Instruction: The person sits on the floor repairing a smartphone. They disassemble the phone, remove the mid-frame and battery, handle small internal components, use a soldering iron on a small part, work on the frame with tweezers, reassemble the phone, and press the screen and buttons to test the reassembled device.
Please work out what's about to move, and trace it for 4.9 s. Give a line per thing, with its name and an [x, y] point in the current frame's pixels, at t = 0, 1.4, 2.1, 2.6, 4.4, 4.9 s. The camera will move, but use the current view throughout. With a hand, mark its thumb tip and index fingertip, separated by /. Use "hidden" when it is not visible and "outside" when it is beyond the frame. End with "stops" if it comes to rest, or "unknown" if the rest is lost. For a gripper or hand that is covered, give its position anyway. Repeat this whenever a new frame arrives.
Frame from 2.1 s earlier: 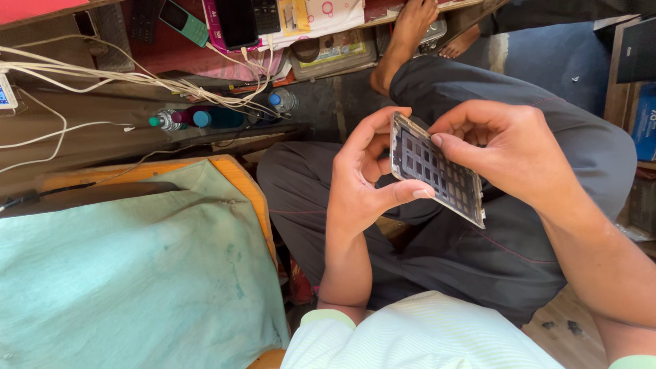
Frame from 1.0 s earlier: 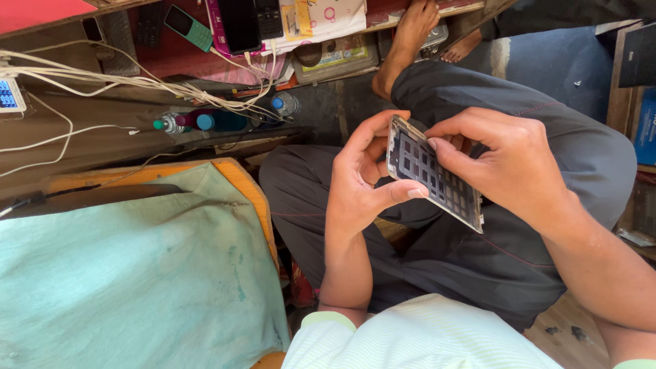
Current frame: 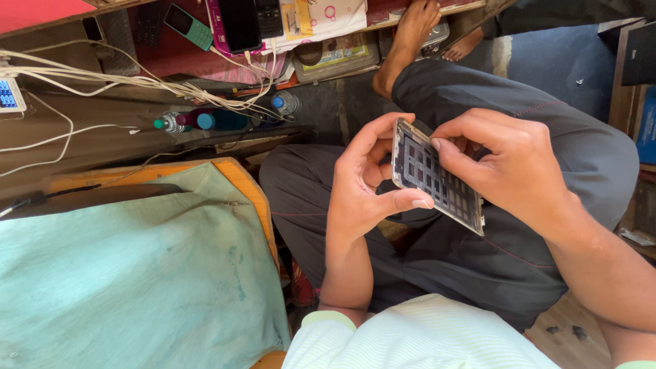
smartphone back cover with metal rim: [437, 176] [415, 181] [415, 181] [419, 178] [428, 155] [421, 152]
left hand: [427, 203]/[407, 124] [405, 207]/[385, 123] [400, 197]/[378, 116] [405, 193]/[383, 113] [403, 142]/[383, 84] [398, 145]/[382, 87]
right hand: [440, 144]/[439, 136] [423, 149]/[422, 139] [428, 147]/[424, 136] [436, 144]/[430, 131] unknown

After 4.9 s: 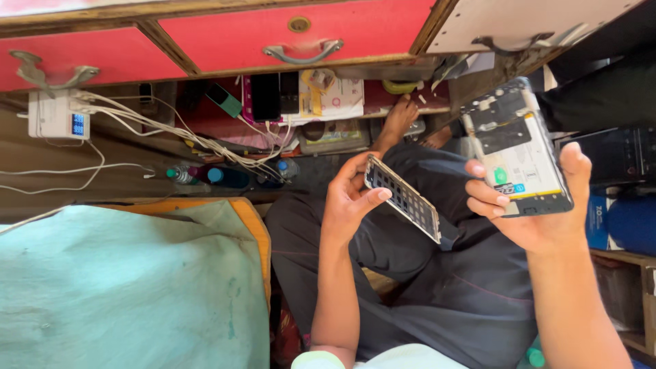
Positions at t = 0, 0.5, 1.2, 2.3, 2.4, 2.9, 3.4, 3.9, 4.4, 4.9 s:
smartphone back cover with metal rim: [404, 200] [404, 211] [407, 206] hidden hidden [408, 216] [412, 212] [423, 207] [435, 215] [431, 213]
white Vivo smartphone body: [516, 152] [459, 182] [417, 203] [394, 207] [395, 209] [406, 221] [411, 218] [422, 217] [433, 225] [428, 222]
left hand: [388, 193]/[377, 156] [391, 205]/[384, 167] [404, 206]/[392, 167] [357, 189]/[366, 170] [357, 195]/[366, 175] [379, 219]/[375, 204] [362, 212]/[358, 200] [397, 214]/[393, 206] [422, 220]/[418, 213] [420, 219]/[416, 211]
right hand: [569, 155]/[490, 146] [472, 195]/[453, 175] [429, 222]/[424, 191] [426, 224]/[424, 200] [431, 227]/[431, 204] [443, 228]/[447, 215] [455, 221]/[459, 208] [450, 226]/[467, 210] [442, 232]/[446, 223] [440, 227]/[447, 220]

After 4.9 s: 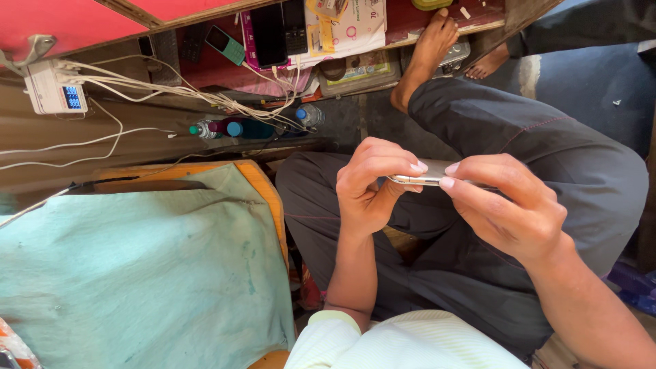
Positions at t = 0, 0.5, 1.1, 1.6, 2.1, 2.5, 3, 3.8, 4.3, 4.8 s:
smartphone back cover with metal rim: [435, 170] [436, 171] [443, 201] [443, 200] [444, 199] [444, 199] [415, 170] [430, 140] [465, 144] [460, 151]
white Vivo smartphone body: [430, 181] [432, 179] [432, 205] [432, 205] [432, 204] [431, 203] [408, 175] [424, 152] [468, 151] [462, 157]
left hand: [419, 178]/[415, 168] [422, 177]/[418, 166] [422, 182]/[423, 169] [423, 180]/[425, 167] [423, 181]/[425, 166] [422, 180]/[423, 166] [404, 166]/[399, 153] [385, 143]/[384, 127] [420, 147]/[420, 123] [416, 150]/[422, 133]
right hand: [447, 186]/[454, 179] [449, 187]/[456, 176] [448, 195]/[413, 175] [445, 194]/[412, 173] [446, 193]/[412, 172] [445, 191]/[412, 171] [433, 190]/[417, 164] [455, 161]/[461, 140] [495, 151]/[520, 136] [492, 156]/[512, 146]

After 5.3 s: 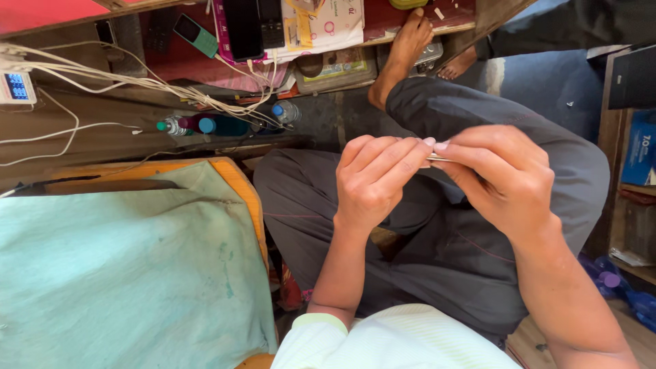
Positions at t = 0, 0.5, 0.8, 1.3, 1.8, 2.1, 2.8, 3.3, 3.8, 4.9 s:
smartphone back cover with metal rim: [437, 155] [436, 149] [450, 146] [423, 147] [422, 149] [421, 149] [441, 177] [443, 181] [445, 180] hidden
white Vivo smartphone body: [437, 160] [436, 162] [450, 151] [418, 156] [413, 160] [412, 160] [421, 181] [424, 183] stops
left hand: [428, 157]/[428, 140] [410, 160]/[403, 146] [385, 147]/[378, 135] [409, 152]/[378, 101] [404, 151]/[380, 125] [405, 151]/[381, 125] [414, 158]/[404, 136] [417, 161]/[410, 138] [418, 159]/[413, 137] [427, 166]/[421, 145]
right hand: [439, 157]/[446, 144] [456, 162]/[471, 151] [465, 160]/[502, 122] [438, 163]/[449, 142] [432, 169]/[438, 148] [432, 169]/[441, 150] [443, 171]/[400, 154] [444, 172]/[398, 157] [445, 171]/[401, 158] [448, 166]/[401, 159]

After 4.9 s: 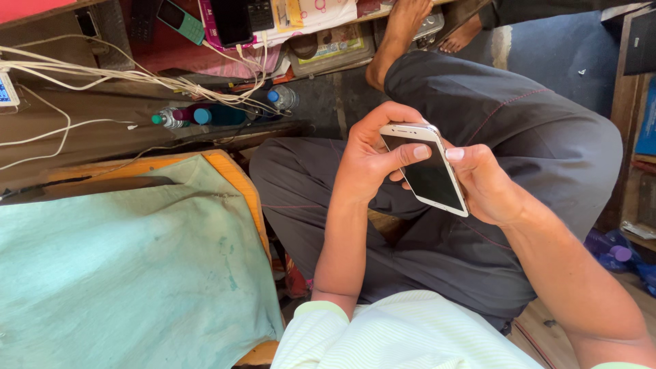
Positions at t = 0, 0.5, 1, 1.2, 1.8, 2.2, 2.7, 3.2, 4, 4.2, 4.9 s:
white Vivo smartphone body: [425, 170] [423, 168] [422, 166] [423, 165] [422, 165] [422, 166] [416, 160] [417, 160] [417, 158] [374, 126] [372, 101]
left hand: [426, 149]/[420, 127] [424, 148]/[418, 125] [416, 142]/[408, 120] [417, 141]/[408, 120] [417, 141]/[409, 119] [416, 141]/[408, 119] [402, 133]/[394, 109] [404, 135]/[395, 110] [401, 129]/[392, 105] [346, 97]/[330, 76] [386, 111]/[326, 54]
right hand: [449, 148]/[401, 142] [450, 147]/[401, 146] [445, 153]/[397, 138] [445, 152]/[397, 139] [445, 153]/[398, 136] [445, 152]/[397, 136] [443, 156]/[394, 140] [440, 155]/[393, 137] [442, 152]/[396, 136] [435, 146]/[405, 134] [424, 150]/[413, 122]

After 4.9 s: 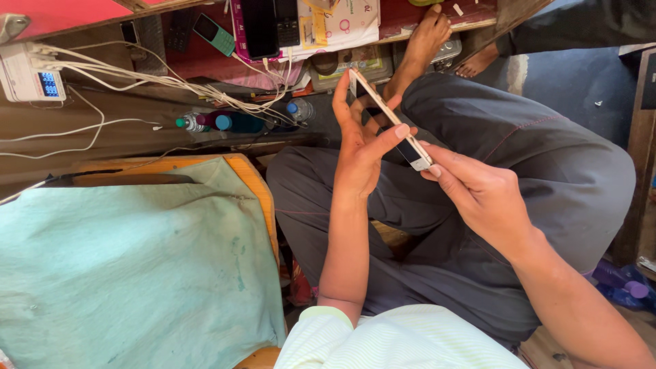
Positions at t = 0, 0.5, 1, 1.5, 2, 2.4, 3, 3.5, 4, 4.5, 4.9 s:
smartphone back cover with metal rim: [393, 117] [394, 120] [397, 122] [423, 132] [436, 136] [446, 142] [451, 148] [463, 158] [467, 160] [474, 168] [471, 169]
white Vivo smartphone body: [388, 121] [390, 123] [391, 125] [412, 138] [421, 140] [429, 145] [431, 149] [441, 155] [446, 157] [452, 164] [448, 164]
left hand: [401, 131]/[348, 75] [407, 138]/[349, 73] [410, 138]/[351, 73] [433, 150]/[387, 82] [442, 154]/[400, 85] [450, 173]/[413, 90] [454, 174]/[419, 91] [466, 184]/[437, 97] [468, 187]/[447, 102] [469, 195]/[456, 110] [467, 195]/[455, 108]
right hand: [436, 170]/[427, 143] [440, 178]/[429, 149] [438, 174]/[430, 150] [443, 166]/[439, 144] [451, 162]/[445, 144] [455, 158]/[447, 139] [454, 161]/[451, 145] [467, 146]/[462, 128] [477, 138]/[472, 108] [484, 131]/[473, 116] [481, 126]/[471, 114]

